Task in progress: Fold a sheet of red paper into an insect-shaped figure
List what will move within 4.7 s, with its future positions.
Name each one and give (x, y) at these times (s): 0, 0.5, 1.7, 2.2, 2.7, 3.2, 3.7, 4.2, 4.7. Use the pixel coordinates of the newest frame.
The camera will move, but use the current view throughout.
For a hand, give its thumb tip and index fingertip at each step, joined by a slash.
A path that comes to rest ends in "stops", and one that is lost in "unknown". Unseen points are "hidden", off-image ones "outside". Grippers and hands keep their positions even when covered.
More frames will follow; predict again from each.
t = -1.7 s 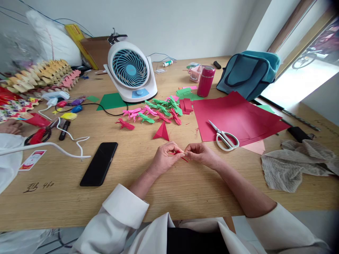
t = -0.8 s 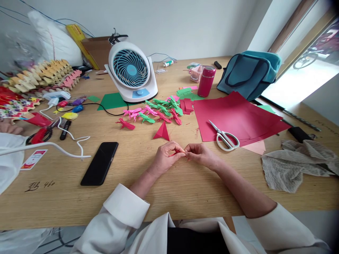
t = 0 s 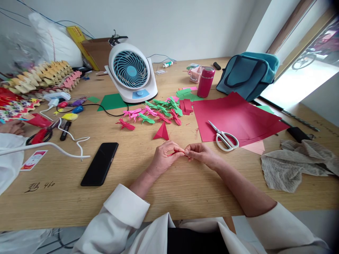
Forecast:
left hand: (186, 153)/(184, 153) (185, 153)/(184, 154) (181, 149)/(181, 153) (182, 150)/(181, 152) (182, 150)/(182, 152) (182, 151)/(183, 153) (184, 151)/(184, 152) (185, 151)/(182, 147) (181, 150)/(178, 145)
right hand: (184, 153)/(185, 156) (185, 153)/(186, 157) (186, 148)/(187, 149) (186, 151)/(185, 152) (187, 151)/(186, 154) (187, 152)/(187, 155) (185, 152)/(184, 149) (181, 152)/(183, 155) (182, 153)/(184, 155)

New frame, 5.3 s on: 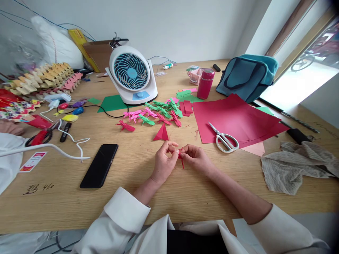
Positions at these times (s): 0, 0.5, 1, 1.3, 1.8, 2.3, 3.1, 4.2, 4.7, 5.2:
small red folded paper insect figure: (181, 155) (182, 156) (186, 157) (186, 157) (181, 152) (179, 151) (178, 148) (180, 151) stops
left hand: (177, 150)/(177, 147) (173, 154)/(186, 152) (185, 158)/(185, 154) (187, 158)/(183, 155) (182, 151)/(180, 150) (185, 153)/(181, 148) (180, 148)/(176, 148) (185, 153)/(181, 150) stops
right hand: (178, 155)/(181, 155) (184, 155)/(186, 150) (186, 156)/(184, 151) (184, 156)/(184, 154) (185, 150)/(185, 149) (183, 151)/(184, 150) (181, 152)/(183, 152) (183, 151)/(183, 150) (183, 151)/(185, 152) (183, 151)/(186, 153)

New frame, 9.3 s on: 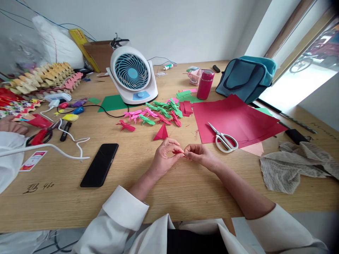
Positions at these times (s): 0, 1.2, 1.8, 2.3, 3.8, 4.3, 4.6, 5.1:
right hand: (183, 153)/(185, 157) (183, 152)/(184, 156) (183, 152)/(185, 156) (183, 154)/(186, 157) (185, 152)/(185, 155) (186, 153)/(186, 156) (188, 149)/(186, 149) (179, 155)/(179, 153)

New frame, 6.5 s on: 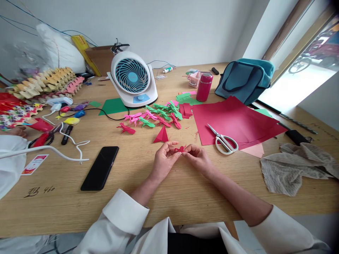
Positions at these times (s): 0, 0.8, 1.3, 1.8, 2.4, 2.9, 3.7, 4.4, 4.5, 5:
left hand: (182, 152)/(177, 144) (182, 151)/(173, 139) (183, 152)/(179, 144) (183, 152)/(180, 151) (181, 152)/(180, 151) (182, 153)/(181, 152) (181, 150)/(175, 146) (181, 149)/(179, 151) stops
right hand: (181, 153)/(184, 154) (181, 153)/(184, 151) (183, 153)/(184, 153) (183, 153)/(185, 154) (183, 153)/(183, 154) (183, 151)/(185, 155) (182, 156)/(182, 148) (183, 155)/(180, 155) (184, 153)/(182, 155) (182, 151)/(183, 153)

